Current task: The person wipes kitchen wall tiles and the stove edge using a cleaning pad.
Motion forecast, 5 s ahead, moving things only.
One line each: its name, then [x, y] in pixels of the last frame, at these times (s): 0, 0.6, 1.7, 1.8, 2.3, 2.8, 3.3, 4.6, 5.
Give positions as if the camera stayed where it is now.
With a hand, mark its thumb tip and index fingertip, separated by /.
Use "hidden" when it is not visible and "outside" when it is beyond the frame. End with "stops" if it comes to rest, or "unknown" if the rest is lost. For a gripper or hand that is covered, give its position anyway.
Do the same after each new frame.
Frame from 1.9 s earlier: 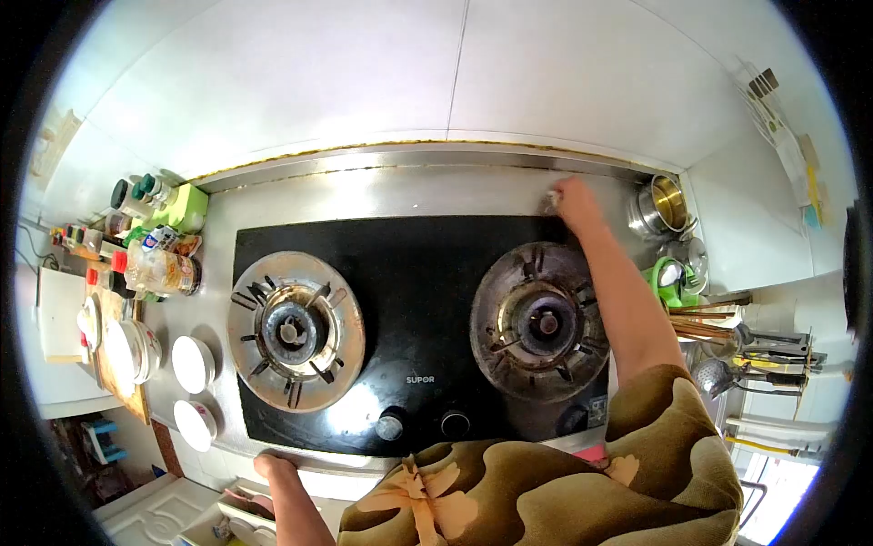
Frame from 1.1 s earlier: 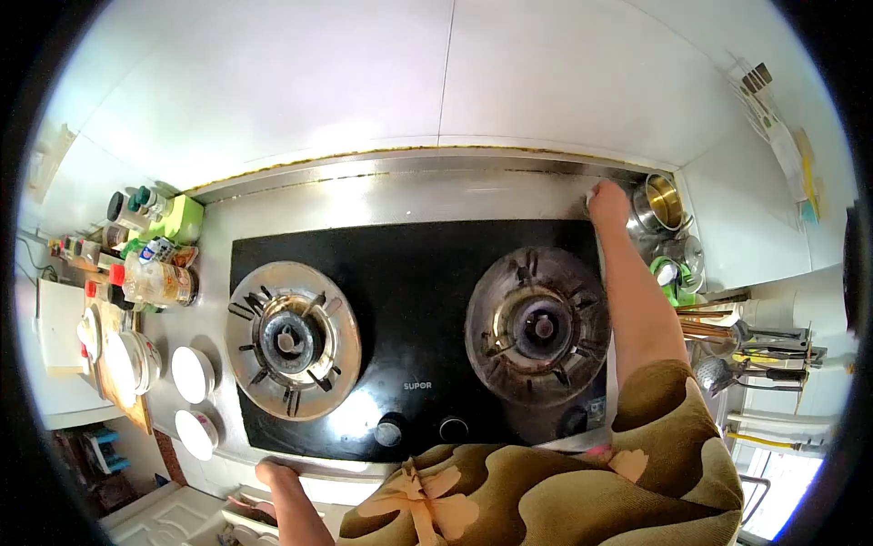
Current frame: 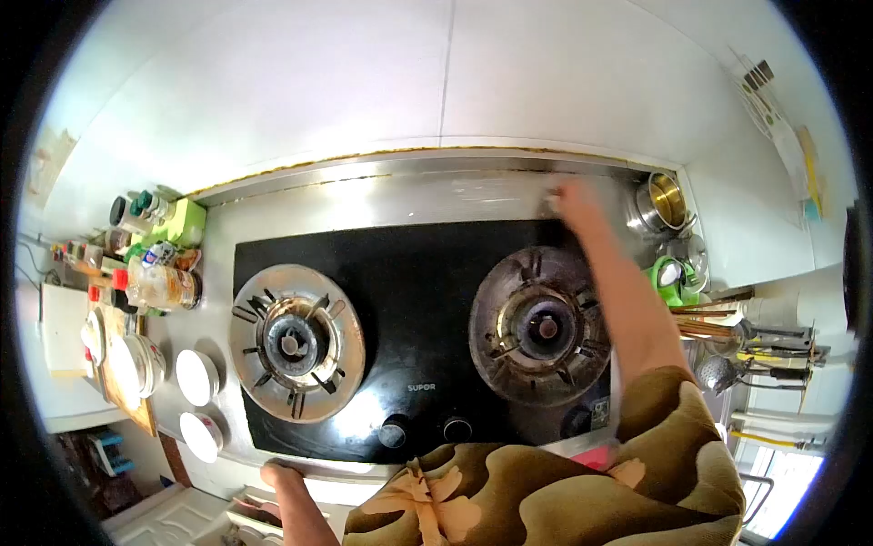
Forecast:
small white cleaning pad: [552, 201] [541, 195] [506, 159] [499, 147] [556, 156] [618, 156] [539, 154] [487, 156] [569, 155]
left hand: [268, 459]/[274, 450] [268, 459]/[275, 448] [269, 459]/[277, 449] [267, 462]/[274, 453] [267, 455]/[274, 449] [296, 469]/[286, 467] [265, 462]/[271, 457] [259, 459]/[265, 452] [270, 462]/[278, 454]
right hand: [549, 200]/[552, 191] [534, 194]/[535, 186] [524, 153]/[518, 153] [515, 149]/[510, 148] [564, 155]/[564, 152] [617, 154]/[616, 146] [548, 154]/[543, 147] [508, 149]/[501, 148] [579, 156]/[574, 152]

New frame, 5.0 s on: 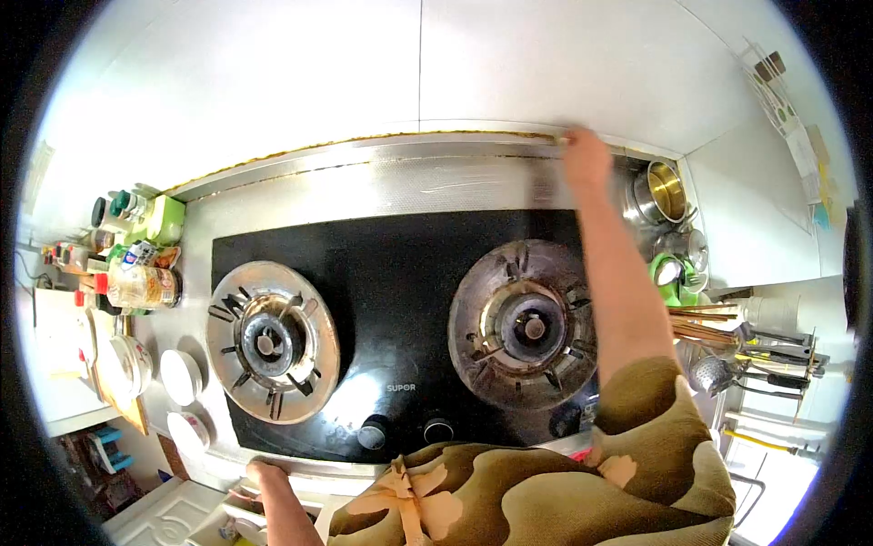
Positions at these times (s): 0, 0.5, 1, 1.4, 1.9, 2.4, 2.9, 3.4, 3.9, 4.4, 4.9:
small white cleaning pad: [562, 141] [610, 143] [464, 142] [524, 140] [569, 144] [379, 146] [395, 139] [492, 137] [313, 150] [540, 138] [520, 140]
right hand: [573, 142]/[567, 137] [610, 144]/[606, 138] [486, 135]/[482, 133] [539, 139]/[533, 134] [566, 143]/[562, 137] [395, 142]/[390, 138] [414, 136]/[408, 136] [497, 137]/[491, 131] [330, 144]/[323, 145] [535, 138]/[531, 132] [525, 137]/[522, 133]

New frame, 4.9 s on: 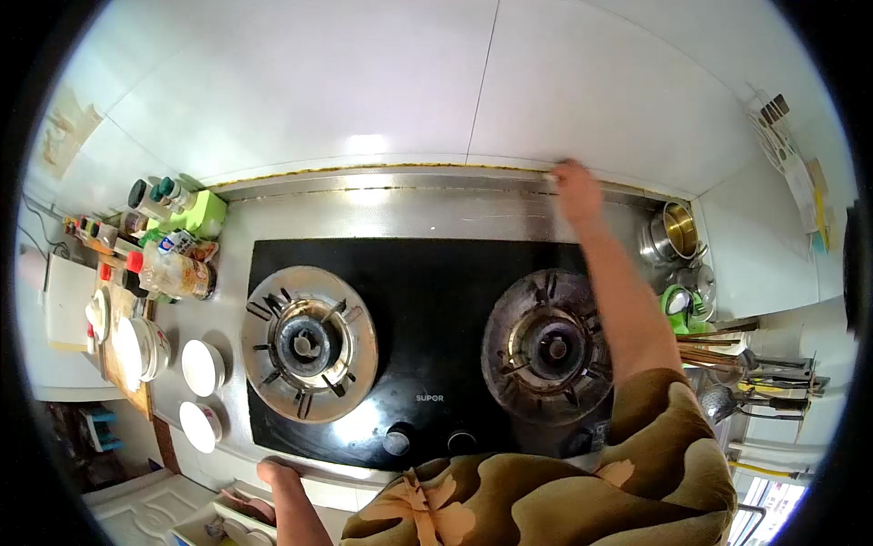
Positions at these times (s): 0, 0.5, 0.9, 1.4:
small white cleaning pad: [552, 179] [477, 173] [620, 185] [439, 176]
right hand: [557, 176]/[554, 172] [494, 173]/[486, 171] [622, 186]/[618, 180] [460, 172]/[452, 171]

